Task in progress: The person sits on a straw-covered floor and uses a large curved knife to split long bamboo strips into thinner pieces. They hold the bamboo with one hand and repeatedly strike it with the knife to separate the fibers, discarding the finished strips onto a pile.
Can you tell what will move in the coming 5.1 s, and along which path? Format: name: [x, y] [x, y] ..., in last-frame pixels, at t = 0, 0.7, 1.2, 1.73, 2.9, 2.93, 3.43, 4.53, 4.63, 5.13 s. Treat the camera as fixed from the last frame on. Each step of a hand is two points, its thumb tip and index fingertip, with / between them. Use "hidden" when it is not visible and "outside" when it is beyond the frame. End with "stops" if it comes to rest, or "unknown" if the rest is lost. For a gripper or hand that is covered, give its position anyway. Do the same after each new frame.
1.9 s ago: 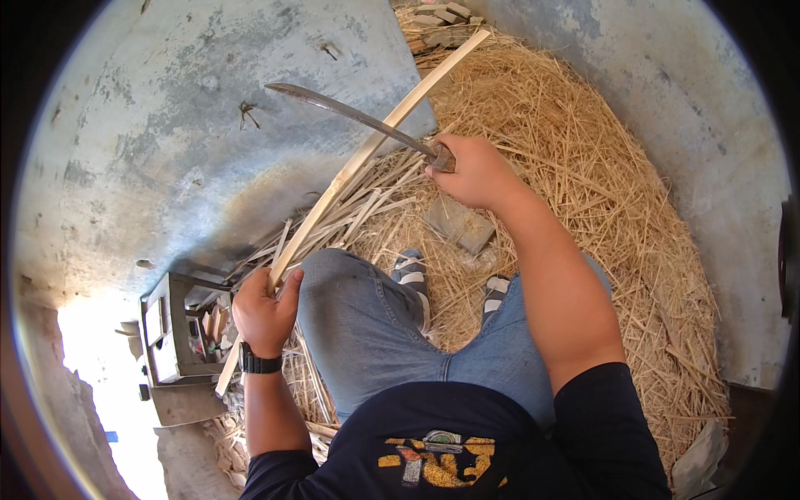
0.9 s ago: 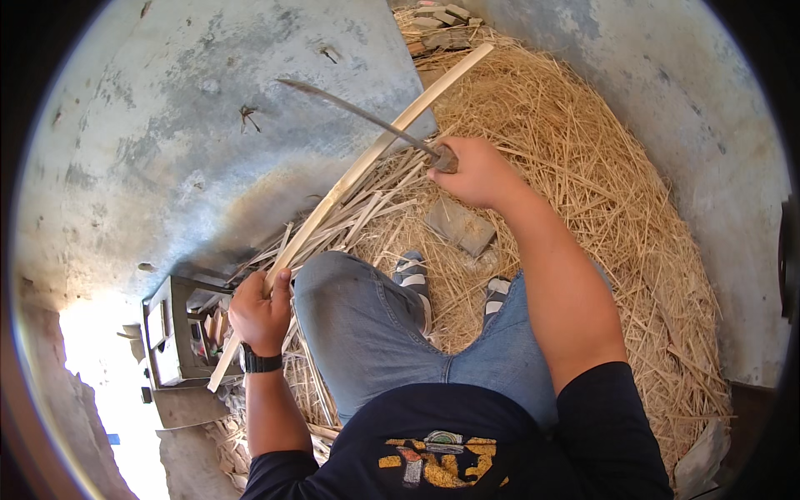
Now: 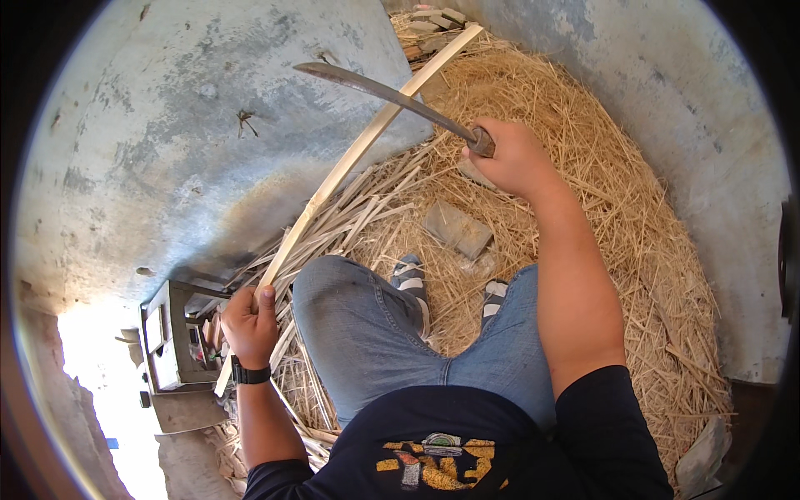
large curved knife: [402, 100] [400, 105] [425, 88] [437, 90] [544, 116] [544, 117] [564, 73] [523, 144] [520, 142] [510, 132]
pale bamboo strip: [334, 179] [335, 191] [331, 192] [226, 235] hidden hidden hidden hidden hidden hidden
left hand: [267, 287]/[260, 307] [270, 289]/[260, 308] [265, 293]/[258, 312] [218, 322]/[224, 341] [298, 432]/[299, 436] [298, 428]/[299, 432] [314, 403]/[317, 407] [332, 285]/[319, 281] [331, 283]/[320, 279] [335, 291]/[323, 286]
right hand: [467, 155]/[474, 146] [450, 162]/[459, 147] [464, 150]/[474, 138] [466, 153]/[477, 134] [520, 136]/[532, 146] [521, 136]/[533, 145] [538, 117]/[555, 122] [533, 179]/[544, 176] [531, 177]/[542, 174] [520, 168]/[535, 167]

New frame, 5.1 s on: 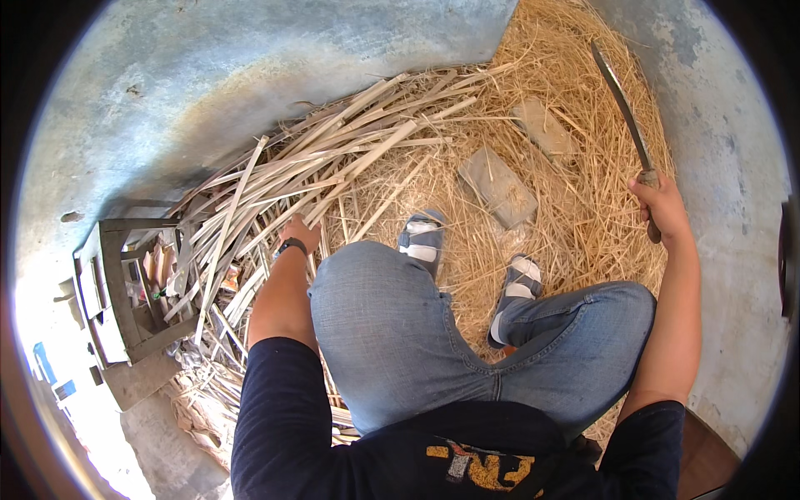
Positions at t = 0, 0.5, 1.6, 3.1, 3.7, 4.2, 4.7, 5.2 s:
large curved knife: [635, 135] [633, 143] [648, 148] [660, 176] [503, 173] [486, 171] [490, 172] [480, 165]
long tan bamboo strip with a node: [335, 191] [344, 224] [177, 152] [581, 38] [507, 48] [441, 58] [437, 69] [439, 62]
left hand: [318, 226]/[300, 215] [321, 246]/[305, 235] [185, 145]/[184, 143] unknown
right hand: [632, 181]/[640, 185] [628, 187]/[638, 188] [637, 194]/[645, 197] [652, 220]/[651, 213] [490, 219]/[503, 209] [481, 217]/[494, 201] [485, 220]/[490, 208] [471, 216]/[483, 202]

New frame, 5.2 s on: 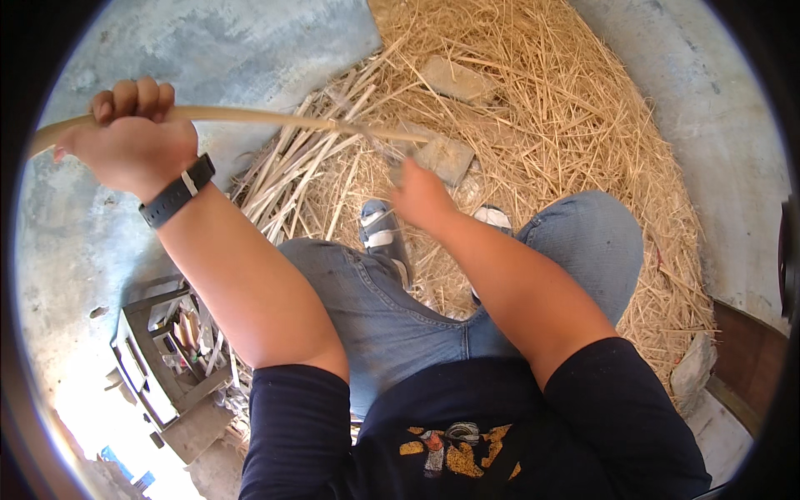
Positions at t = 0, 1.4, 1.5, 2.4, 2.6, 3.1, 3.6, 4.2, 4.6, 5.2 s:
large curved knife: [375, 144] [333, 116] [313, 114] [353, 59] [315, 67] [329, 60] [351, 56] [334, 64] [417, 45] [419, 46]
long tan bamboo strip with a node: [228, 114] [198, 129] [193, 129] [175, 130] [176, 127] [166, 134] [159, 141] [163, 138] [168, 139] [169, 135]
right hand: [385, 190]/[397, 173] [361, 178]/[375, 159] [354, 178]/[368, 157] [389, 129]/[401, 116] [377, 133]/[389, 118] [393, 115]/[407, 102] [397, 118]/[409, 104] [391, 127]/[401, 113] [424, 112]/[434, 102] [426, 110]/[434, 100]

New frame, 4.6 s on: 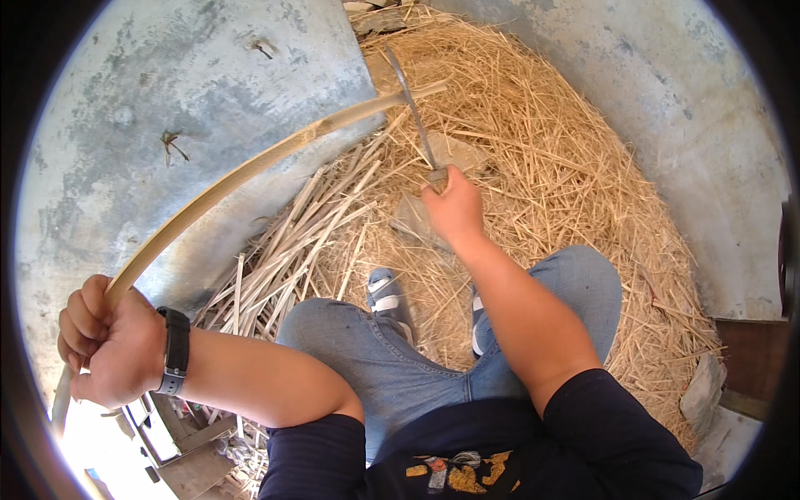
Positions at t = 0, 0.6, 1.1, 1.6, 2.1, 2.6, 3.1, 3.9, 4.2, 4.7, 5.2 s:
large curved knife: [420, 127] [422, 128] [353, 148] [331, 163] [432, 125] [358, 114] [397, 117] [402, 124] [438, 106] [387, 126] [484, 87]
long tan bamboo strip with a node: [210, 196] [210, 193] [208, 191] [210, 191] [210, 195] [221, 164] [246, 167] [224, 171] [218, 173] [222, 172] [217, 154]
left hand: [64, 378]/[85, 359] [61, 369]/[83, 357] [63, 377]/[83, 359] [62, 365]/[83, 350] [61, 373]/[83, 369] [68, 335]/[90, 335] [73, 314]/[92, 316] [67, 372]/[85, 355] [68, 377]/[85, 362] [70, 366]/[88, 352] [78, 374]/[91, 356]
right hand: [427, 188]/[435, 179] [428, 186]/[435, 177] [403, 199]/[409, 187] [388, 211]/[393, 196] [429, 181]/[440, 176] [447, 164]/[453, 145] [466, 166]/[468, 147] [460, 172]/[464, 151] [478, 158]/[489, 146] [453, 175]/[461, 160] [497, 141]/[508, 135]

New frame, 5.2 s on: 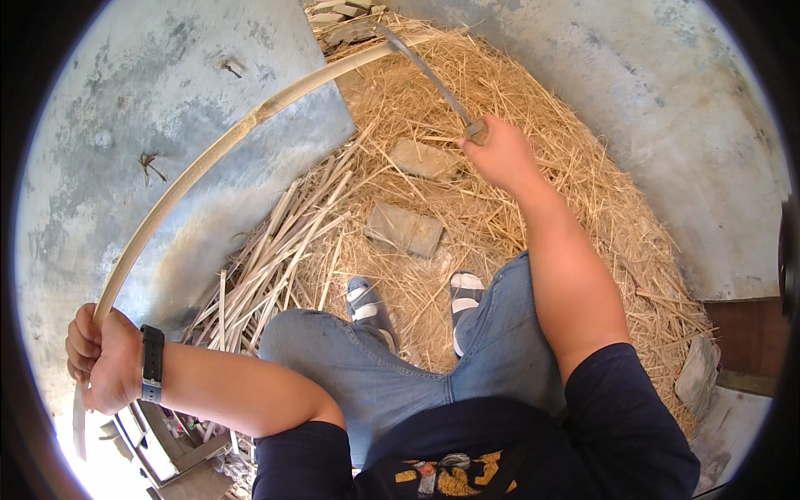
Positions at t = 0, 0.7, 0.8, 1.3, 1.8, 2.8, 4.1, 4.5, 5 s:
large curved knife: [444, 91] [490, 94] [468, 91] [392, 105] [396, 113] [377, 176] [328, 218] [329, 221] [321, 222]
long tan bamboo strip with a node: [191, 175] [207, 184] [207, 187] [203, 201] [199, 222] [240, 180] [220, 206] [217, 211] [216, 213]
left hand: [73, 392]/[83, 373] [69, 368]/[82, 357] [67, 360]/[82, 353] [63, 358]/[79, 345] [63, 249]/[95, 239] [124, 139]/[167, 130] [99, 193]/[138, 194] [96, 206]/[135, 210] [95, 210]/[132, 211]
right hand: [459, 144]/[470, 137] [473, 123]/[486, 122] [456, 131]/[470, 125] [434, 162]/[445, 148] [436, 164]/[445, 149] [389, 235]/[403, 218] [366, 276]/[370, 245] [364, 278]/[366, 257] [360, 276]/[366, 242]

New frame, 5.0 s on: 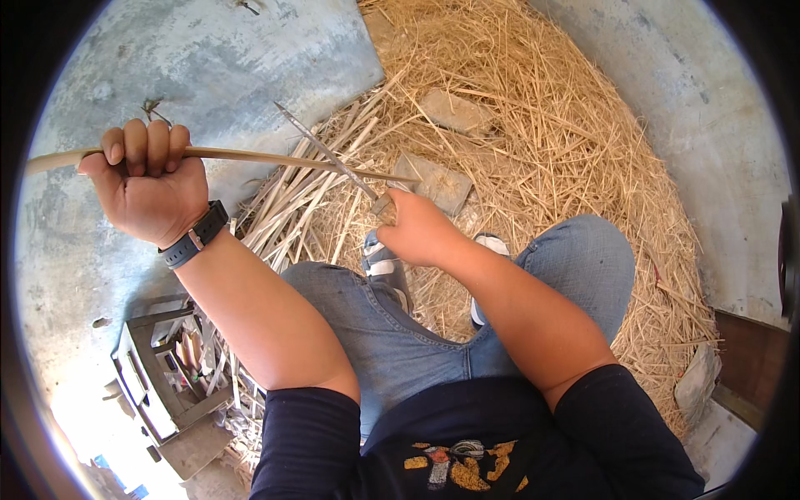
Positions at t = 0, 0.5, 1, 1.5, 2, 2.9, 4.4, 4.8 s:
large curved knife: [342, 167] [313, 167] [314, 170] [322, 169] [322, 156] [296, 127] [344, 150] [337, 145]
long tan bamboo strip with a node: [219, 152] [213, 154] [214, 157] [219, 150] [204, 158] [188, 164] [221, 149] [237, 141]
left hand: [78, 162]/[120, 157] [79, 171]/[119, 173] [76, 180]/[116, 175] [79, 166]/[122, 167] [51, 219]/[82, 223] [41, 308]/[70, 316] [65, 207]/[111, 205] [87, 169]/[137, 170]
right hand: [383, 230]/[391, 193] [370, 238]/[376, 196] [370, 242]/[374, 210] [366, 239]/[373, 214] [372, 225]/[376, 203] [382, 202]/[385, 170] [377, 219]/[390, 184] [369, 223]/[387, 182]

